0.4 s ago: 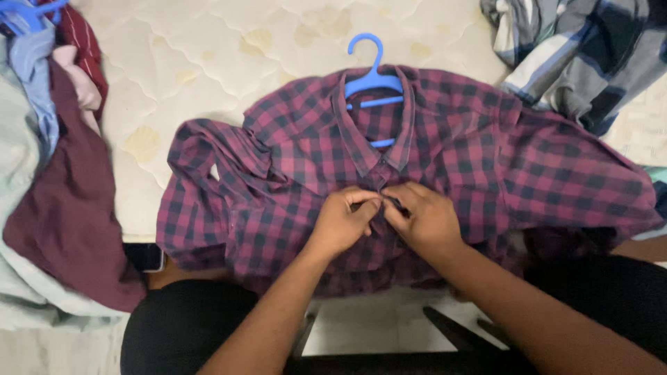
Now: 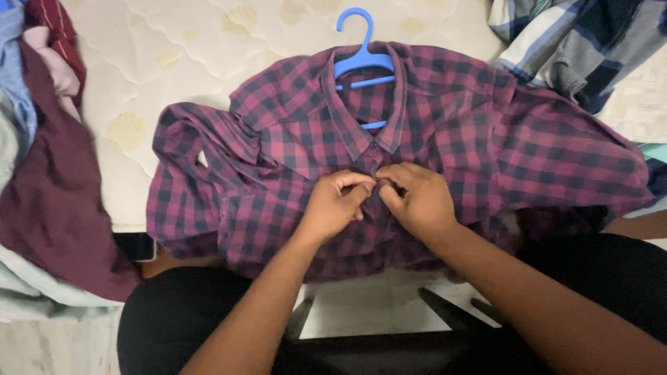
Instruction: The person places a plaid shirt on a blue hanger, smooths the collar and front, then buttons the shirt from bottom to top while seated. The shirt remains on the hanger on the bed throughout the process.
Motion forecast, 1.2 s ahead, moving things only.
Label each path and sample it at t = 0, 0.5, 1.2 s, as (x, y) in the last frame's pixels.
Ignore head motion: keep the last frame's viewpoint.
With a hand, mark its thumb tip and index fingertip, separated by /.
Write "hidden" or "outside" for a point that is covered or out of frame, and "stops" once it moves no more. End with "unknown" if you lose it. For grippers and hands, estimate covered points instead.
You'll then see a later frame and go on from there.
left hand: (370, 189)/(376, 188) (372, 191)/(376, 186) (357, 189)/(363, 181)
right hand: (383, 187)/(382, 175) (385, 185)/(381, 175) (406, 170)/(407, 164)

